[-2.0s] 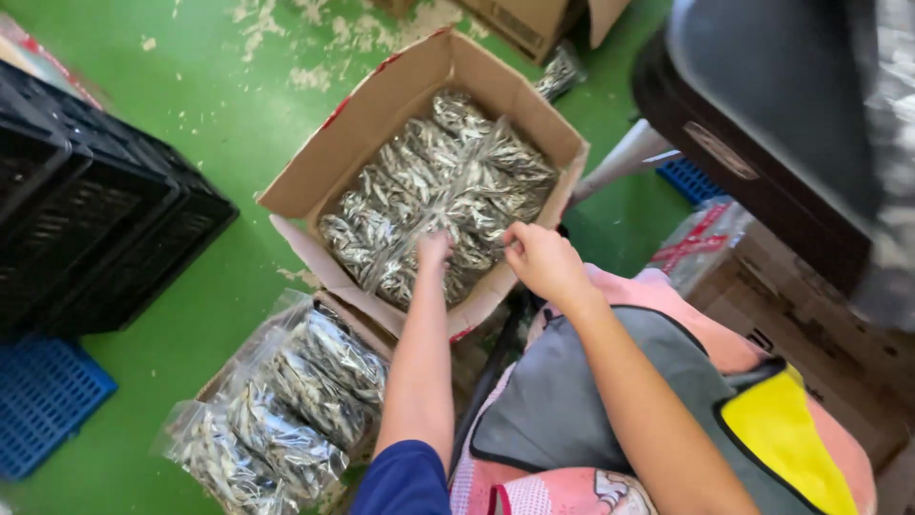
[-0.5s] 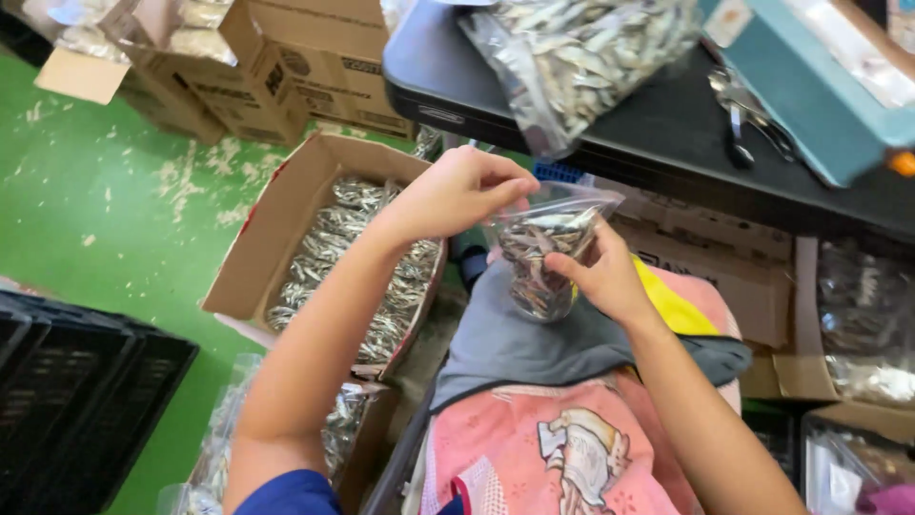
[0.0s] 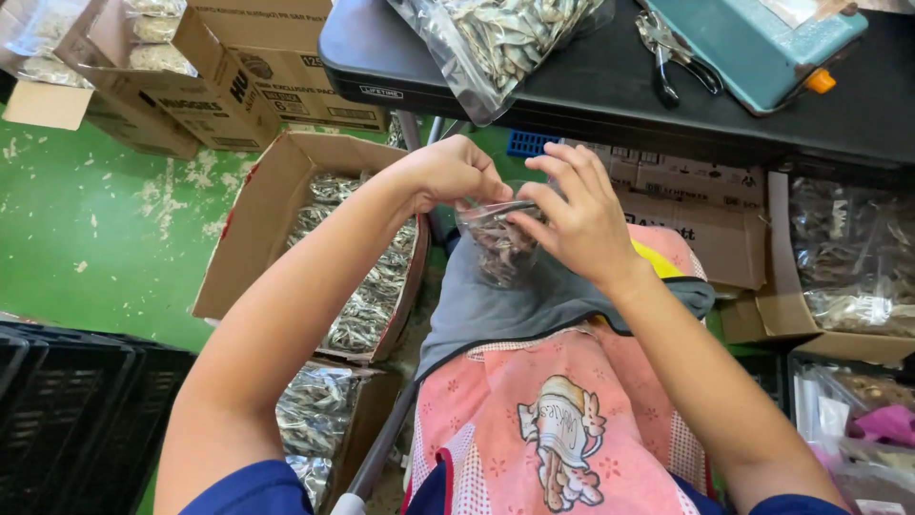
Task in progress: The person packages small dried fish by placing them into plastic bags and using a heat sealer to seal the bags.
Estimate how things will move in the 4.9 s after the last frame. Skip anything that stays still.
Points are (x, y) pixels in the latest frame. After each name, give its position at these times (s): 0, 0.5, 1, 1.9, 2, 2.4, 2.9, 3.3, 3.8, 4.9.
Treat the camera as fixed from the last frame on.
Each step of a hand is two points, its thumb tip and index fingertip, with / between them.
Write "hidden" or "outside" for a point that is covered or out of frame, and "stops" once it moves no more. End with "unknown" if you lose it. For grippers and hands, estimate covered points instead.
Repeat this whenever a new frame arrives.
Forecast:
clear zip bag of dried fish: (500, 240) (512, 248) (525, 227) (536, 234) (513, 261) (505, 240) (517, 223) (510, 248) (512, 250) (527, 235)
grey and yellow cloth: (550, 298) (550, 298) (550, 298) (575, 257) (549, 269) (523, 262) (532, 262) (521, 291) (534, 268) (545, 290)
left hand: (510, 197)/(504, 197) (514, 197)/(506, 195) (505, 179)/(507, 187) (545, 193)/(567, 192) (570, 201)/(575, 194) (525, 146)/(534, 141) (527, 178)/(527, 168) (548, 178)/(549, 173) (535, 193)/(544, 183) (505, 204)/(499, 208)
right hand: (508, 211)/(523, 195) (522, 211)/(531, 205) (623, 212)/(626, 174) (660, 209)/(674, 192) (536, 253)/(567, 232) (526, 201)/(542, 180) (549, 196)/(558, 150) (536, 283)/(551, 261) (546, 197)/(564, 167) (601, 241)/(615, 199)

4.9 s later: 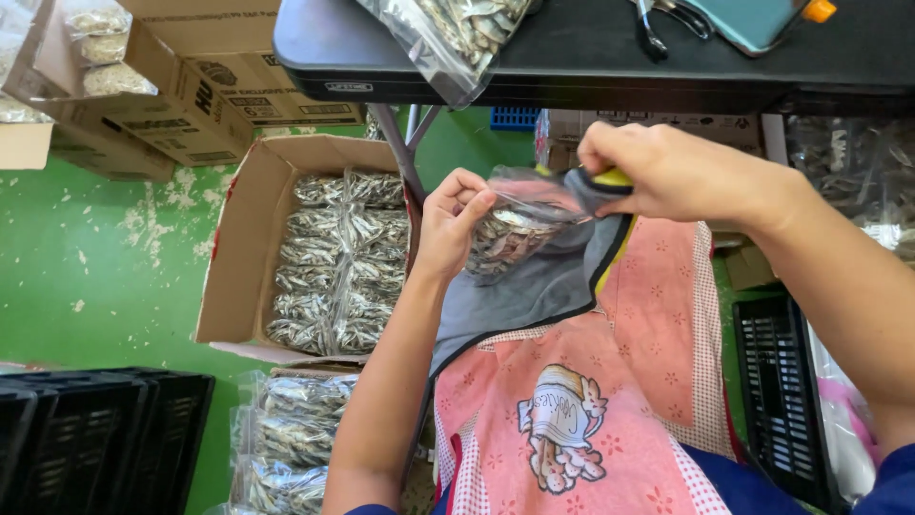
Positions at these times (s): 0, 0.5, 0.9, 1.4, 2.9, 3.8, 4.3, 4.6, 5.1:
clear zip bag of dried fish: (518, 222) (504, 261) (500, 281) (488, 245) (499, 267) (494, 272) (495, 268) (500, 253) (658, 17)
grey and yellow cloth: (543, 272) (596, 222) stops
left hand: (490, 193)/(485, 197) (589, 286)/(591, 281) (533, 281)/(540, 245) (489, 253)/(494, 237) (523, 300)/(527, 240) (520, 296)/(523, 238) (518, 294)/(520, 236) (513, 258)/(484, 210) (560, 73)/(579, 33)
right hand: (595, 218)/(605, 172) (560, 235)/(556, 242) (521, 230)/(508, 232) (424, 275)/(437, 266) (535, 248)/(542, 250) (491, 233)/(502, 229) (482, 214)/(488, 214) (548, 243)/(541, 241) outside

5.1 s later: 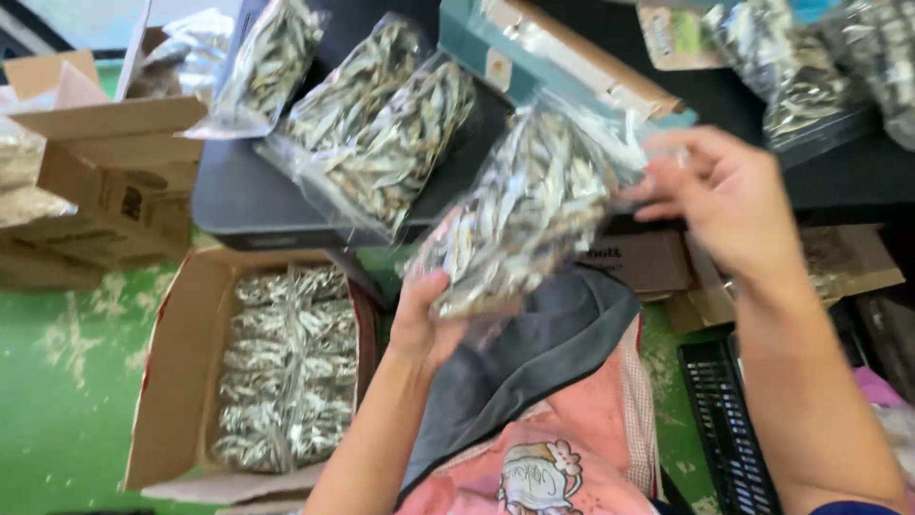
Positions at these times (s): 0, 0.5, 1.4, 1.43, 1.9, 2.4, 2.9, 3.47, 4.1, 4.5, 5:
clear zip bag of dried fish: (526, 207) (525, 132) (521, 137) (521, 137) (521, 137) (517, 138) (517, 141) (511, 138) (715, 210) (725, 110) (725, 110)
teal heat sealer with hinged lever: (565, 72) (575, 38) (567, 60) (567, 61) (567, 59) (564, 51) (569, 55) (571, 49) (582, 86) stops
left hand: (445, 274)/(467, 210) (455, 154)/(459, 155) (452, 157)/(452, 160) (452, 157)/(453, 160) (453, 157)/(462, 156) (450, 157)/(462, 150) (451, 161)/(467, 155) (450, 159)/(449, 158) (571, 202)/(615, 181) (614, 250)/(620, 218) (361, 229)/(343, 226)
right hand: (650, 162)/(645, 147) outside (673, 36)/(627, 17) (674, 37)/(627, 18) (674, 39)/(629, 19) (675, 47)/(656, 72) (681, 50)/(659, 76) (677, 30)/(658, 49) (852, 244)/(862, 239) (776, 194)/(768, 187) (491, 234)/(490, 225)

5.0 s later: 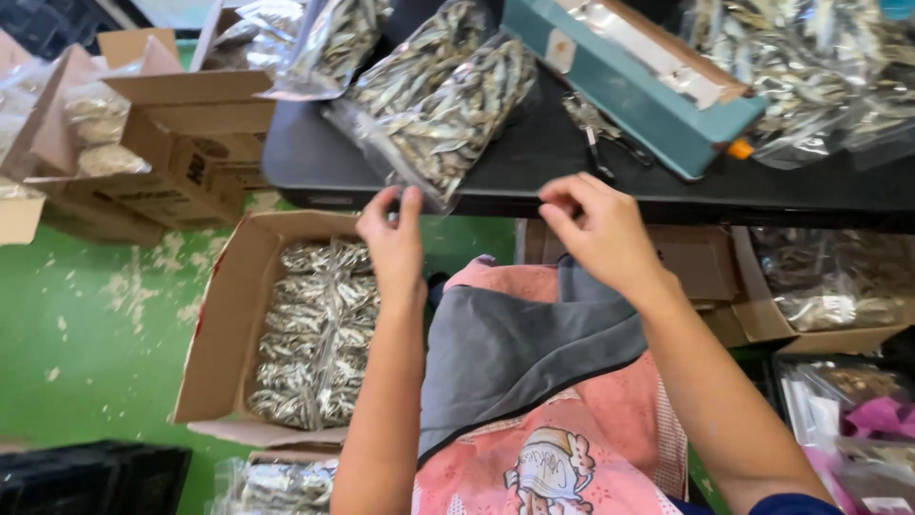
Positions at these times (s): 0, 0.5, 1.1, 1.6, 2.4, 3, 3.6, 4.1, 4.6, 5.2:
clear zip bag of dried fish: (460, 117) (446, 337) (448, 355) (446, 365) (470, 359) (458, 344) (445, 296) (462, 346) stops
left hand: (414, 194)/(396, 192) (435, 314)/(422, 344) (457, 318)/(449, 330) (433, 326)/(438, 338) (490, 401)/(491, 358) (489, 399)/(477, 370) (421, 330)/(427, 312) (494, 410)/(499, 339) (498, 406)/(503, 336) (500, 405)/(504, 335)
right hand: (540, 207)/(541, 198) (466, 424)/(434, 286) (450, 343)/(469, 329) (438, 350)/(447, 335) (514, 342)/(515, 337) (412, 354)/(413, 342) (407, 386)/(420, 354) (507, 335)/(508, 311) (517, 347)/(521, 348) (499, 329)/(497, 324)

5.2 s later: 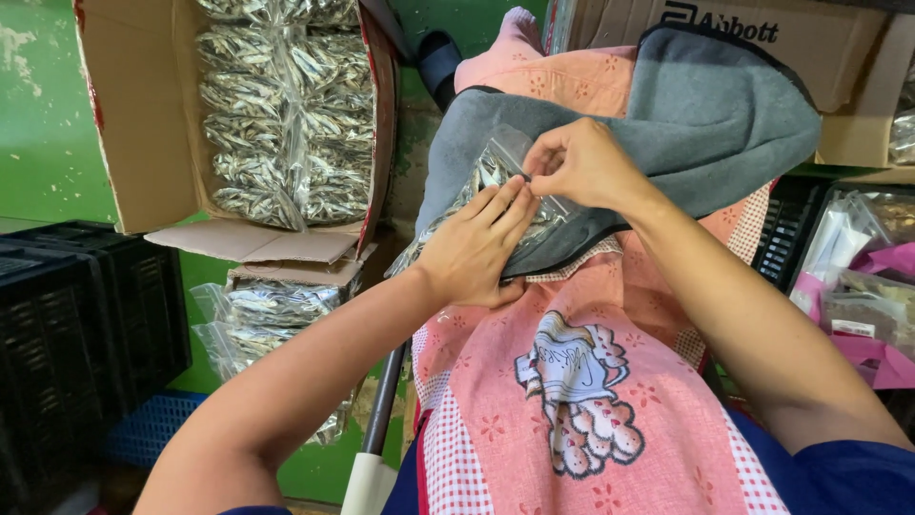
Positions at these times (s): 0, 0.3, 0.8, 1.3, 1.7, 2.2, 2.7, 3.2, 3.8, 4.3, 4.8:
clear zip bag of dried fish: (486, 207) (486, 205) (483, 211) (528, 166) outside outside outside outside outside outside outside
left hand: (520, 283)/(538, 199) (521, 281)/(536, 197) (531, 282)/(531, 192) (459, 156)/(451, 141) outside outside outside outside outside outside outside
right hand: (531, 183)/(528, 175) (497, 170)/(513, 165) (484, 131)/(485, 139) (613, 132)/(600, 128) unknown

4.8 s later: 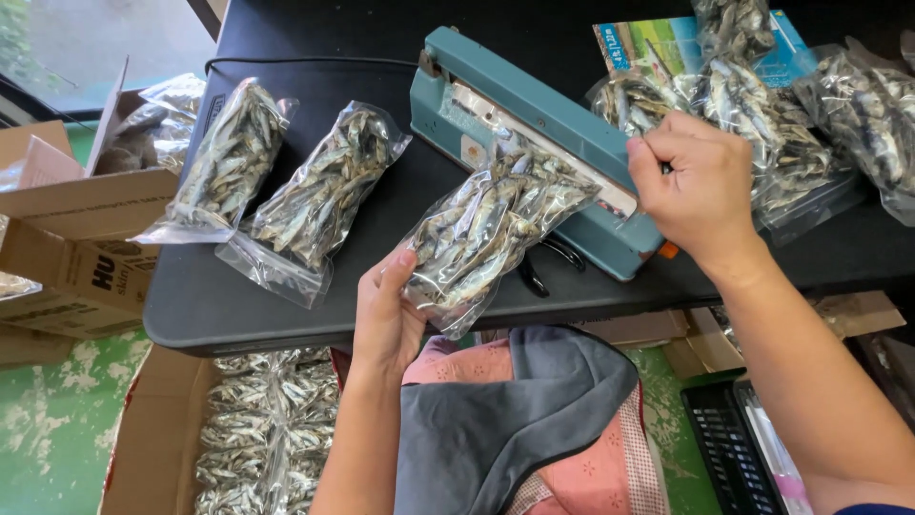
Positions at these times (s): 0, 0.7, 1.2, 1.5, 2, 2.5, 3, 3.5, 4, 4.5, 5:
clear zip bag of dried fish: (496, 232) (493, 227) (546, 283) (766, 275) (738, 164) (738, 164) (738, 164) hidden hidden hidden hidden
clear zip bag of dried fish: (317, 197) (317, 197) (317, 197) (317, 197) (317, 197) (317, 197) (325, 374) outside outside (409, 514) outside
teal heat sealer with hinged lever: (536, 150) (543, 152) (554, 164) (554, 164) (554, 164) (554, 164) (554, 164) (554, 164) (554, 164) (554, 164) hidden
left hand: (416, 250)/(429, 265) (414, 248)/(431, 236) (456, 347)/(480, 295) (627, 380)/(642, 297) (570, 358)/(577, 326) (270, 278)/(254, 306) (268, 453)/(274, 426) outside (401, 486)/(401, 478) (390, 459)/(394, 465) (417, 512)/(415, 513)
right hand: (637, 138)/(655, 182) (634, 129)/(661, 176) (694, 259)/(663, 227) outside (821, 241)/(814, 222) (530, 329)/(523, 334) (379, 441)/(379, 360) outside/(496, 456) outside outside (425, 494)/(408, 472)

